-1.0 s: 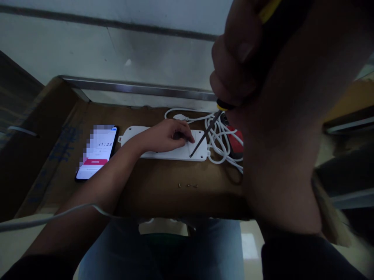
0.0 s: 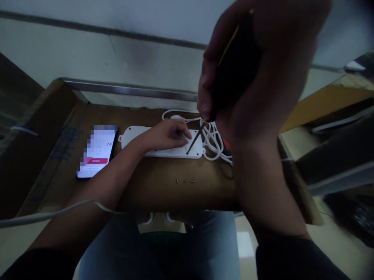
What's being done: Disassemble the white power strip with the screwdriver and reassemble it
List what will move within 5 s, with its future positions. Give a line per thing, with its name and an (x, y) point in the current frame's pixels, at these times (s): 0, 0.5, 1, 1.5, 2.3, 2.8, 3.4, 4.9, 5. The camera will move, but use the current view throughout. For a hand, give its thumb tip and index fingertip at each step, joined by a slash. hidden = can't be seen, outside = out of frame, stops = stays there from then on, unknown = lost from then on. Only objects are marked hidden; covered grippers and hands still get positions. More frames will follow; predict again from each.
black and yellow screwdriver: (221, 97) (231, 98) (240, 100) (257, 106) (244, 113) (240, 105) (234, 114) (223, 109) (215, 114)
left hand: (187, 143)/(191, 140) (190, 148)/(192, 138) (190, 139)/(193, 137) (217, 143)/(208, 143) (216, 157)/(206, 148) (214, 158)/(200, 146) (211, 155)/(201, 148) (201, 163)/(192, 157) (201, 161)/(193, 156)

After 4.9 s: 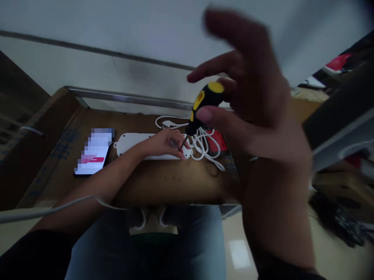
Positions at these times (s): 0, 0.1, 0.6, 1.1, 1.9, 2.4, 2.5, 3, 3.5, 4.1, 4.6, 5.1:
black and yellow screwdriver: (196, 117) (191, 120) (194, 128) (197, 141) (201, 137) (197, 146) (199, 149) (198, 146) (201, 136) (205, 136) (197, 135) (199, 139)
left hand: (186, 161)/(179, 156) (186, 160)/(180, 155) (159, 163)/(158, 132) (158, 164)/(154, 130) (156, 162)/(141, 136) (157, 165)/(145, 137) (157, 165)/(145, 137) (158, 164)/(145, 137) (156, 161)/(144, 136) (155, 160)/(143, 135) (153, 162)/(131, 139) (155, 164)/(131, 139)
right hand: (194, 115)/(193, 49) (188, 115)/(177, 104) (182, 112)/(192, 105) (193, 141)/(189, 109) (200, 135)/(201, 107) (211, 132)/(193, 136) (214, 138)/(194, 141) (198, 141)/(204, 132) (186, 139)/(203, 123) (195, 123)/(207, 127) (185, 130)/(194, 111) (196, 144)/(197, 132)

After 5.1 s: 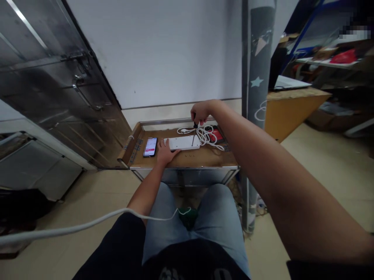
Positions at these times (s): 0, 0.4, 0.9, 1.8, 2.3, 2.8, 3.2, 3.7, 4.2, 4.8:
black and yellow screwdriver: (195, 126) (195, 126) (197, 125) (193, 126) (194, 125) (199, 128) (224, 178) (210, 179) (207, 179) (207, 175)
right hand: (193, 127)/(194, 124) (193, 127)/(194, 124) (191, 122)/(199, 122) (193, 123)/(195, 121) (191, 118)/(198, 114) (198, 119)/(209, 122) (237, 183)/(234, 186) (216, 186)/(221, 188) (211, 186)/(217, 188) (214, 180)/(218, 184)

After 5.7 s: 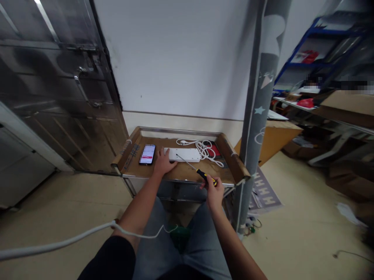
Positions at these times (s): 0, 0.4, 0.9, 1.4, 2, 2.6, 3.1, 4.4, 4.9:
black and yellow screwdriver: (199, 172) (199, 172) (199, 173) (199, 174) (199, 176) (199, 176) (202, 173) (206, 166) (206, 164)
left hand: (176, 161)/(168, 149) (176, 161)/(168, 149) (177, 161)/(168, 149) (177, 160)/(176, 155) (174, 158)/(175, 159) (174, 160)/(175, 160) (176, 161)/(176, 161) (176, 161)/(176, 157) (176, 161)/(177, 158)
right hand: (208, 174)/(206, 177) (208, 175)/(206, 177) (209, 176)/(207, 178) (209, 177)/(206, 178) (209, 178)/(206, 180) (209, 177)/(207, 183) (213, 171)/(211, 177) (217, 163)/(215, 168) (216, 160)/(218, 167)

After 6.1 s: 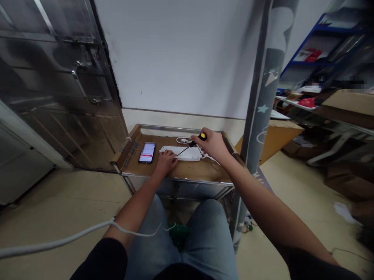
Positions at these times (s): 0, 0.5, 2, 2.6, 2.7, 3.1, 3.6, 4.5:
black and yellow screwdriver: (192, 144) (180, 134) (181, 135) (180, 135) (181, 134) (183, 133) (182, 134) (185, 133)
left hand: (176, 159)/(177, 157) (176, 159)/(176, 156) (178, 159)/(175, 151) stops
right hand: (192, 136)/(201, 140) (173, 124)/(181, 122) (176, 128)/(176, 126) (177, 128)/(177, 123) (177, 129)/(178, 124) (178, 129)/(179, 123) (179, 130)/(180, 124) (181, 128)/(183, 125)

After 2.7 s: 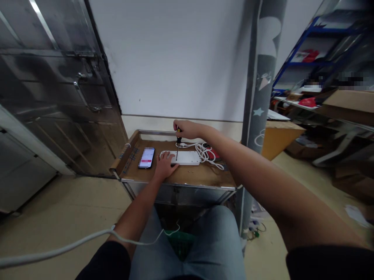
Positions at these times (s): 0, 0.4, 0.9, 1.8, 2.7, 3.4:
right hand: (175, 134)/(175, 129) (176, 135)/(177, 129) (177, 135)/(177, 130) (179, 133)/(181, 131) (178, 134)/(177, 131) (182, 126)/(181, 127)

